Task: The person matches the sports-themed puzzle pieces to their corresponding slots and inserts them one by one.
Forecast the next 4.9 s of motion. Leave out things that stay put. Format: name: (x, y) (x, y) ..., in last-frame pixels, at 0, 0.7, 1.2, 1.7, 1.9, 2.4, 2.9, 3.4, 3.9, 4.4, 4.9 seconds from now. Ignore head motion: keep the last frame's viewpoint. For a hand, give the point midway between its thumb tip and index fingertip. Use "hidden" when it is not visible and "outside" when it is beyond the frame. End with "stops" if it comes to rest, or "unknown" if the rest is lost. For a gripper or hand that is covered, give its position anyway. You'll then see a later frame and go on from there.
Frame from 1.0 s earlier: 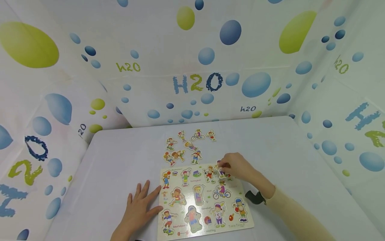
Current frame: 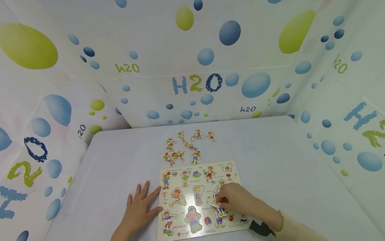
baseball player puzzle piece: (220, 206) (219, 216) stops
right hand: (213, 205) (213, 214) (212, 214) (212, 215) (213, 215) (213, 215) (213, 215) (212, 213) (213, 179) (214, 146) (211, 131)

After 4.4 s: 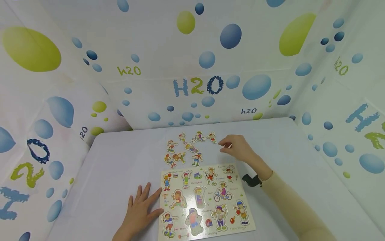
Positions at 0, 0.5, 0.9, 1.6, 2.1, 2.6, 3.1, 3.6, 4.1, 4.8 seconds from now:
tennis player puzzle piece: (212, 137) (212, 137) (212, 137) (213, 137) (213, 138) (213, 137) (214, 138) (220, 137) (225, 139) (230, 146)
right hand: (215, 148) (212, 133) (210, 131) (207, 134) (207, 137) (206, 137) (207, 137) (214, 135) (220, 137) (225, 145)

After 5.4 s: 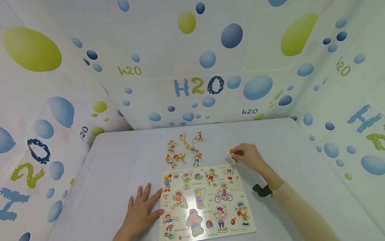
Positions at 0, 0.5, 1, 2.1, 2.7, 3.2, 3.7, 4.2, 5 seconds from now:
tennis player puzzle piece: (232, 156) (230, 166) (229, 172) (230, 175) stops
right hand: (227, 155) (226, 163) (225, 169) (225, 173) (224, 173) (224, 174) (224, 174) (224, 174) (222, 145)

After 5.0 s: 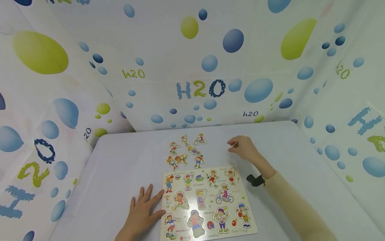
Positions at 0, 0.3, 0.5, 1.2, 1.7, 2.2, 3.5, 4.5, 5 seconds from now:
cyclist puzzle piece: (200, 139) (200, 139) (200, 139) (200, 139) (200, 140) (200, 141) (202, 140) (217, 141) (222, 153)
right hand: (223, 147) (215, 136) (209, 132) (199, 134) (196, 136) (194, 138) (196, 138) (212, 140) (216, 152)

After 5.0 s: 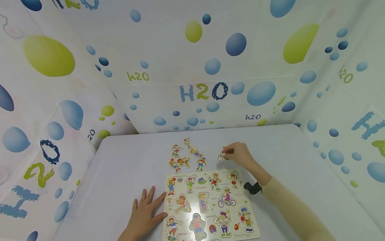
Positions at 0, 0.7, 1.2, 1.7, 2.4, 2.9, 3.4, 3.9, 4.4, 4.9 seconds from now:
cyclist puzzle piece: (224, 155) (226, 174) (227, 183) (226, 195) (226, 199) stops
right hand: (219, 154) (220, 173) (220, 181) (219, 192) (220, 197) stops

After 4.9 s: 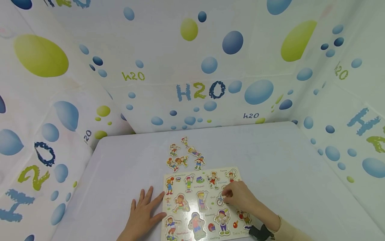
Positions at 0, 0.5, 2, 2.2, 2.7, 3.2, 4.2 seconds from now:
right hand: (218, 198) (218, 198) (196, 146) (193, 144) (190, 148) (189, 150) (189, 152)

